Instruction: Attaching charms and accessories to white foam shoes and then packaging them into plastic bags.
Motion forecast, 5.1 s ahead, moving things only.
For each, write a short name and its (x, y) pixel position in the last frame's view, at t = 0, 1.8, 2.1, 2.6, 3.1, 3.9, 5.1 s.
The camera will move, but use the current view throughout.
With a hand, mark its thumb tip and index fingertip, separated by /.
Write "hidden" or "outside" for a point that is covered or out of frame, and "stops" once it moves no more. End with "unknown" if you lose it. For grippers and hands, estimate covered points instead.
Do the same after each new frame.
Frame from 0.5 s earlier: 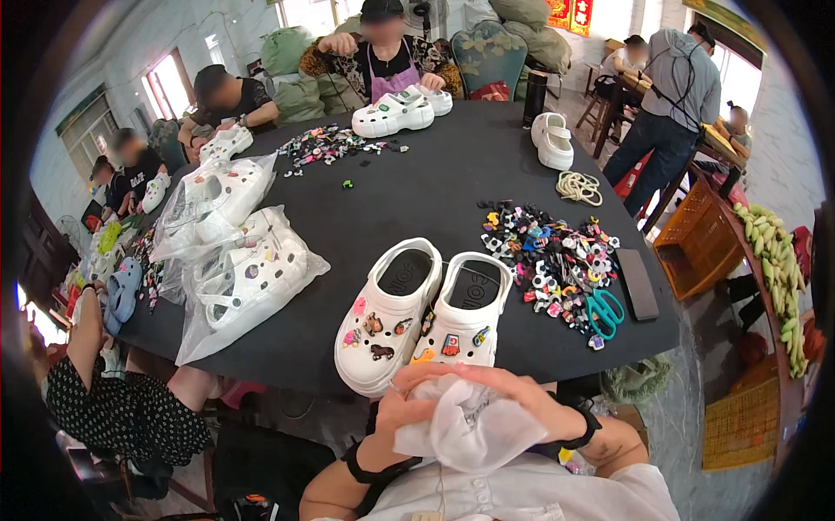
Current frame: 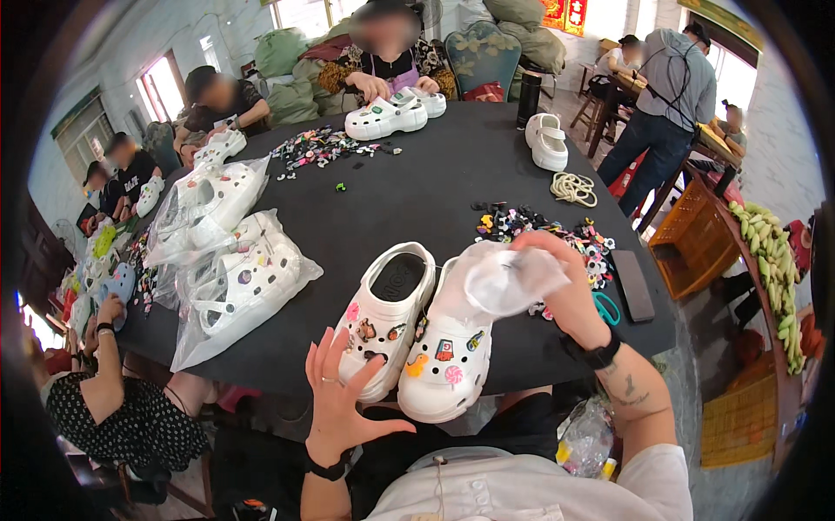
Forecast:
white clog with pink and brown charms: (384, 320) (381, 321) (382, 320) (382, 321) (384, 319) (382, 320) (404, 307)
crumpled clear plastic bag: (502, 280) (445, 299) (453, 299) (452, 294) (468, 286) (457, 292) (456, 297)
left hand: (414, 428)/(383, 361) (417, 415)/(375, 364) (416, 417)/(376, 364) (417, 414)/(375, 364) (418, 413)/(376, 365) (419, 415)/(378, 364) (432, 357)/(442, 300)
right hand: (521, 264)/(513, 250) (460, 350)/(461, 302) (446, 370)/(451, 319) (443, 359)/(456, 289) (457, 363)/(449, 302) (448, 357)/(434, 265) (515, 360)/(514, 339)

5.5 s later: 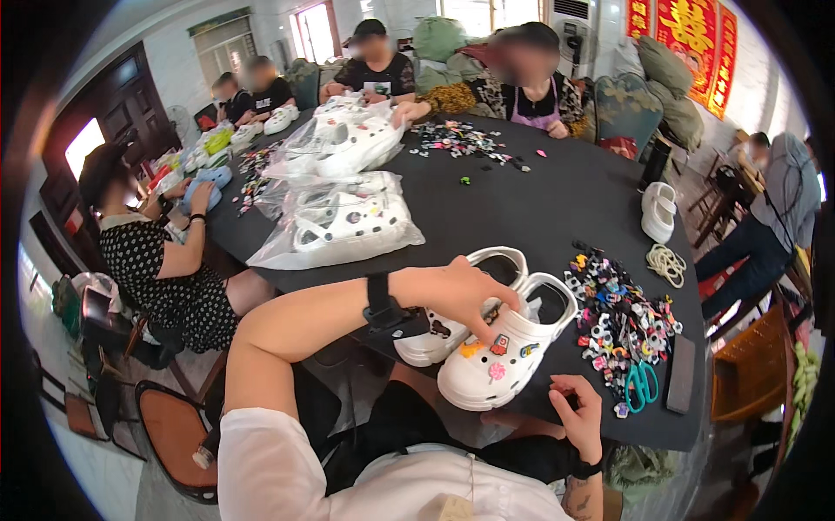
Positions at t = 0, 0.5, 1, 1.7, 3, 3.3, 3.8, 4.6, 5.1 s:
white clog with pink and brown charms: (457, 310) (394, 277) (196, 207) (249, 194) (259, 198) stops
white clog with lollipop and duck charms: (506, 345) (416, 361) (228, 234) (270, 216) stops
crumpled clear plastic bag: (526, 309) (414, 337) hidden hidden hidden hidden hidden hidden hidden
bagged pair of white clogs: (342, 221) (342, 221) (342, 221) (342, 221) (417, 273) (471, 323) (464, 321) (472, 315) (485, 295)
left hand: (490, 352)/(512, 313) (358, 334)/(374, 326) (197, 236)/(198, 227) (244, 208)/(249, 201) (378, 247)/(394, 242) (433, 316)/(455, 310) (384, 414)/(391, 341) (395, 372)/(389, 355) (431, 362)/(433, 340)
right hand: (553, 394)/(555, 379) (552, 397)/(554, 385) (552, 395)/(553, 384) (557, 390)/(557, 384) (545, 389)/(547, 381) (541, 400)/(549, 380) (538, 406)/(547, 375) (509, 447)/(518, 431) (506, 405)/(544, 349)

